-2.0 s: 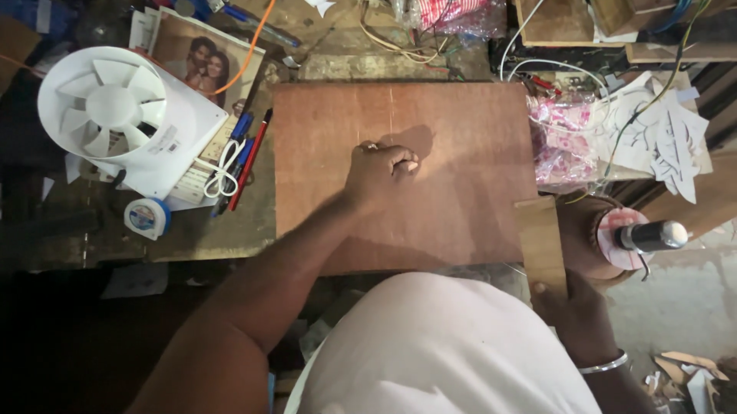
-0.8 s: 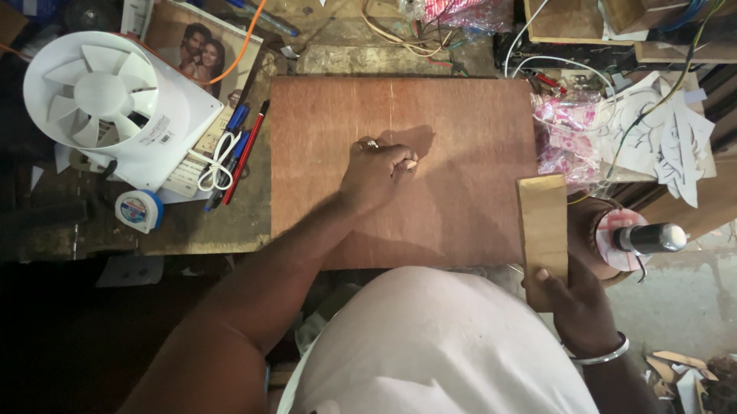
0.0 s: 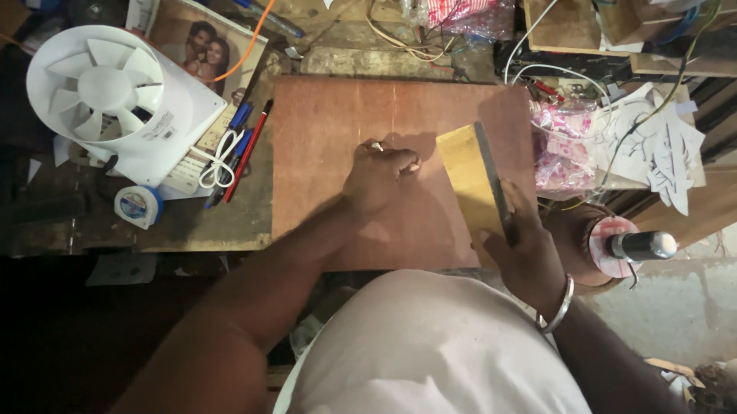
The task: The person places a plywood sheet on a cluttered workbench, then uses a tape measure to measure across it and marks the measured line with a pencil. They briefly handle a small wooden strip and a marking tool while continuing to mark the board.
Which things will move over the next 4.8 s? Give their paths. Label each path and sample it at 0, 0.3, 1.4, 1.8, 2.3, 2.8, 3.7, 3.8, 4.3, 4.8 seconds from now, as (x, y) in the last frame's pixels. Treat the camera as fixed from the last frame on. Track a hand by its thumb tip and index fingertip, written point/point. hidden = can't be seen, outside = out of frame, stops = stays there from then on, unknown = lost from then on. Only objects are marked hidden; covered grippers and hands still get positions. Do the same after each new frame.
wooden block with dark edge: (476, 191) (473, 193) (468, 194) (467, 194) (466, 184) (448, 189) (445, 185) (459, 177) (440, 186) (493, 194)
right hand: (485, 235)/(503, 185) (481, 236)/(497, 186) (478, 236)/(495, 186) (476, 236)/(495, 186) (478, 228)/(497, 183) (464, 226)/(476, 183) (462, 225)/(470, 185) (467, 221)/(481, 182) (464, 225)/(470, 190) (492, 230)/(510, 188)

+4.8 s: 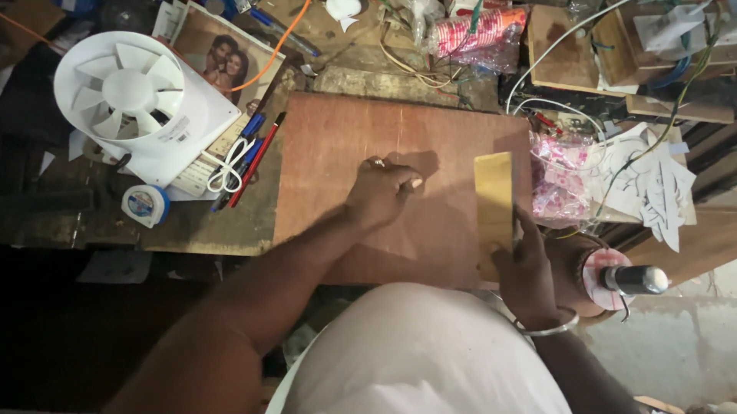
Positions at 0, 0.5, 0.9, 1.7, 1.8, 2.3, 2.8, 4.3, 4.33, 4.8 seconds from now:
wooden block with dark edge: (495, 215) (491, 227) (490, 228) (469, 172) (472, 175) (472, 200) (488, 221) (448, 218) (447, 217) (374, 237)
left hand: (412, 185)/(417, 183) (395, 162)/(399, 160) (412, 184)/(415, 182) (405, 182)/(415, 182) (406, 187)/(414, 183) (406, 190)/(418, 184) (407, 200)/(420, 192) (41, 162)/(37, 166) (36, 163)/(33, 167) (13, 184)/(39, 196)
right hand: (493, 249)/(512, 211) (489, 254)/(507, 220) (488, 254)/(508, 219) (473, 226)/(493, 179) (470, 223)/(491, 182) (478, 237)/(497, 199) (493, 245)/(503, 211) (476, 236)/(470, 209) (476, 236)/(471, 209) (440, 247)/(417, 220)

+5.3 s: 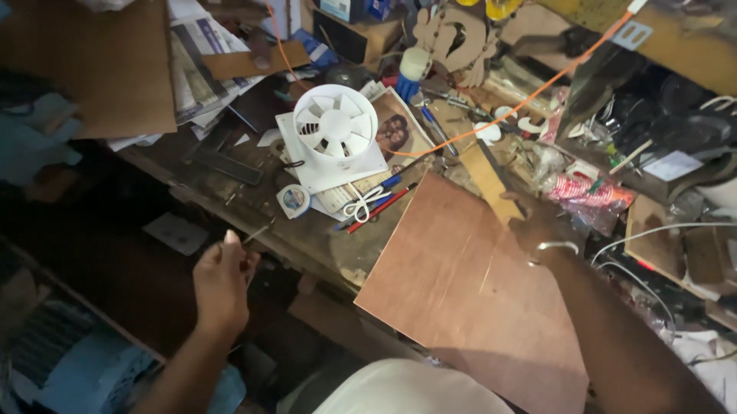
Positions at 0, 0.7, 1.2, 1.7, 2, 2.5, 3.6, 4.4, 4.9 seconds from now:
reddish plywood sheet: (478, 282) (478, 282) (478, 282) (478, 282) (478, 282) (478, 282) (504, 289) (660, 362) outside
wooden block with dark edge: (492, 186) (464, 120) (484, 134) stops
thin metal nail: (257, 232) (326, 337) (449, 308) hidden hidden hidden hidden hidden hidden
left hand: (231, 235)/(249, 257) (304, 330)/(309, 349) (430, 299)/(435, 323) (393, 315)/(391, 330) (332, 322)/(337, 338) (335, 327)/(337, 341) (380, 269)/(370, 272) (478, 329)/(495, 311) (541, 323)/(520, 321)
right hand: (506, 219)/(502, 190) (489, 158)/(475, 134) (442, 316)/(433, 308) (608, 222)/(604, 227) (654, 171)/(671, 171) (675, 166)/(684, 161) (624, 346)/(627, 341) unknown

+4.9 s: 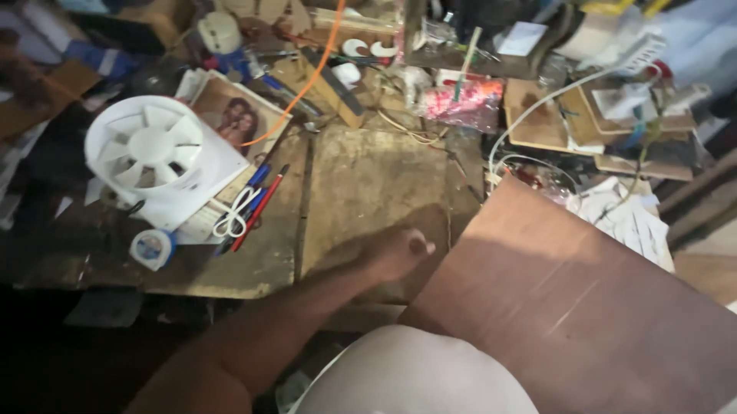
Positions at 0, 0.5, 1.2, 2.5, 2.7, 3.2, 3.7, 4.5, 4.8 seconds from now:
reddish plywood sheet: (576, 316) (590, 357) (443, 264) (387, 236) stops
drawing compass with red pencil: (524, 178) (524, 178) (524, 178) (524, 178) (524, 178) (541, 163) (523, 197) (415, 212) (414, 212)
left hand: (434, 249)/(422, 254) (411, 308)/(417, 288) (335, 262)/(327, 268) (305, 273)/(278, 244) (295, 280)/(263, 249) (307, 272)/(282, 242) (395, 251)/(389, 233) (403, 216)/(404, 213) (402, 218)/(403, 216)

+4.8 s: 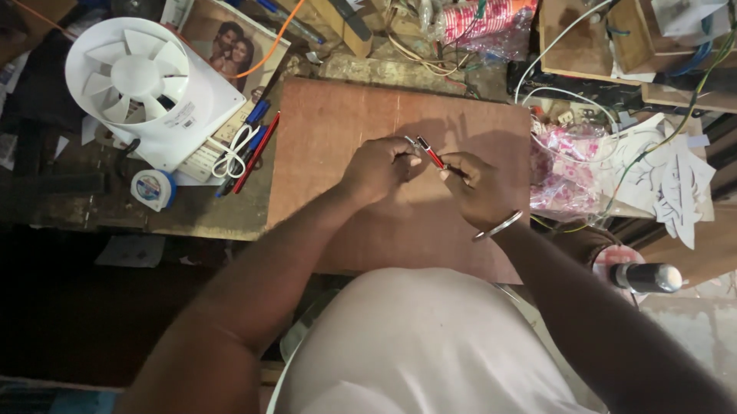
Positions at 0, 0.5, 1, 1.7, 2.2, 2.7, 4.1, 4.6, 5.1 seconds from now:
drawing compass with red pencil: (428, 153) (428, 158) (440, 164) (439, 174) (437, 162) (429, 171) (417, 181) (396, 130) (407, 131)
left hand: (415, 160)/(416, 158) (410, 163)/(417, 160) (423, 175)/(424, 168) (419, 178)/(425, 172) (420, 176)/(421, 168) (415, 177)/(418, 169) (403, 182)/(410, 178) (401, 166)/(398, 165) (401, 169)/(399, 168)
right hand: (444, 175)/(441, 160) (444, 177)/(441, 164) (452, 178)/(448, 174) (452, 189)/(448, 182) (450, 168)/(447, 158) (447, 186)/(445, 175) (432, 204)/(436, 199) (413, 132)/(388, 122) (424, 133)/(409, 124)

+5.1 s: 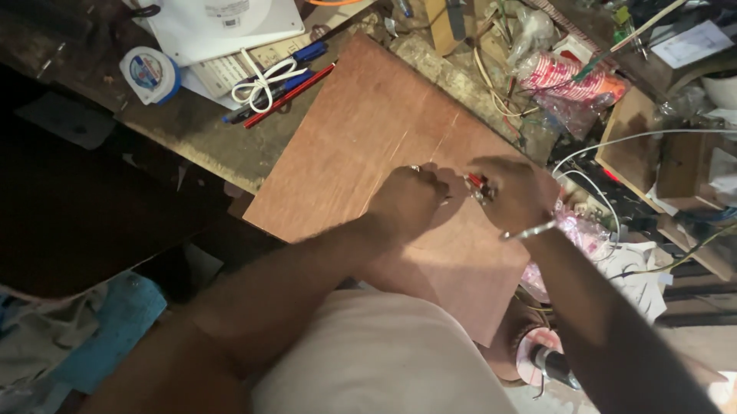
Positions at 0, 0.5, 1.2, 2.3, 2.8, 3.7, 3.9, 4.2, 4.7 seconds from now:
drawing compass with red pencil: (476, 186) (480, 186) (452, 162) (462, 223) (440, 226) (424, 215) (428, 224) (415, 217) (415, 217)
left hand: (433, 205)/(432, 201) (435, 201)/(434, 198) (428, 191)/(430, 184) (427, 212)/(427, 201) (427, 214)/(434, 205) (415, 205)/(420, 205) (417, 202)/(418, 207) (411, 206)/(408, 205) (415, 204)/(411, 205)
right hand: (474, 184)/(467, 167) (478, 187)/(476, 172) (439, 160)/(432, 141) (452, 233)/(461, 229) (422, 241)/(427, 232) (393, 220)/(394, 217) (396, 237)/(395, 232) (382, 216)/(384, 214) (379, 219)/(384, 224)

